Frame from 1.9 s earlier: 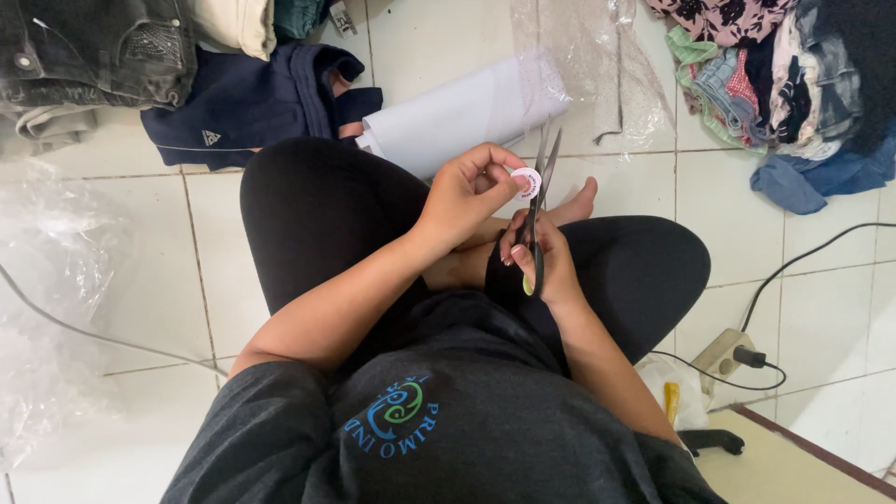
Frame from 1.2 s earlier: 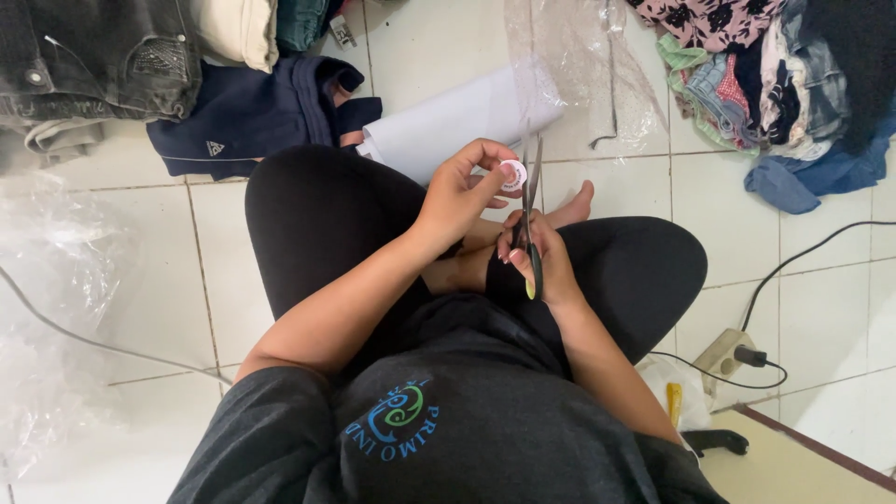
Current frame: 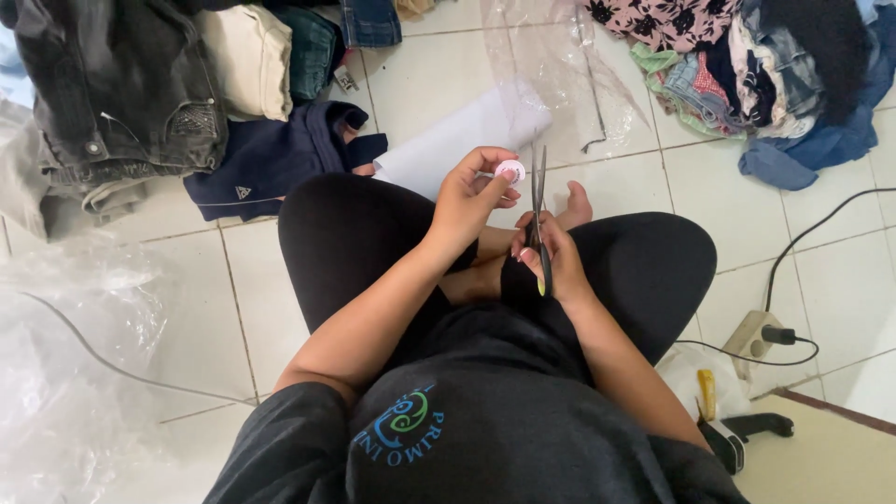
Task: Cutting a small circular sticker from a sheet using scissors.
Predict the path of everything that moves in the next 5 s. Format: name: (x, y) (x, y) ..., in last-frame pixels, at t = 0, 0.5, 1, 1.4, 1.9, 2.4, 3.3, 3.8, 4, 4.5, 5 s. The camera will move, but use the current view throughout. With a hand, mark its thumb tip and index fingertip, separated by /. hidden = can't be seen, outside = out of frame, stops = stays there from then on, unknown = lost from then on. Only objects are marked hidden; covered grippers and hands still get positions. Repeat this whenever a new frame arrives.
small round white and pink sticker: (511, 172) (515, 171) (517, 171) (520, 167) (532, 171) stops
scissors with black and yellow handles: (538, 218) (547, 207) stops
left hand: (509, 172)/(515, 158) (513, 172)/(516, 163) (515, 173)/(517, 155) (520, 172)/(519, 153) (533, 178)/(532, 155) stops
right hand: (519, 253)/(519, 226) (526, 239)/(528, 218) (528, 229)/(527, 209) (527, 232)/(521, 211) (543, 234)/(524, 210) stops

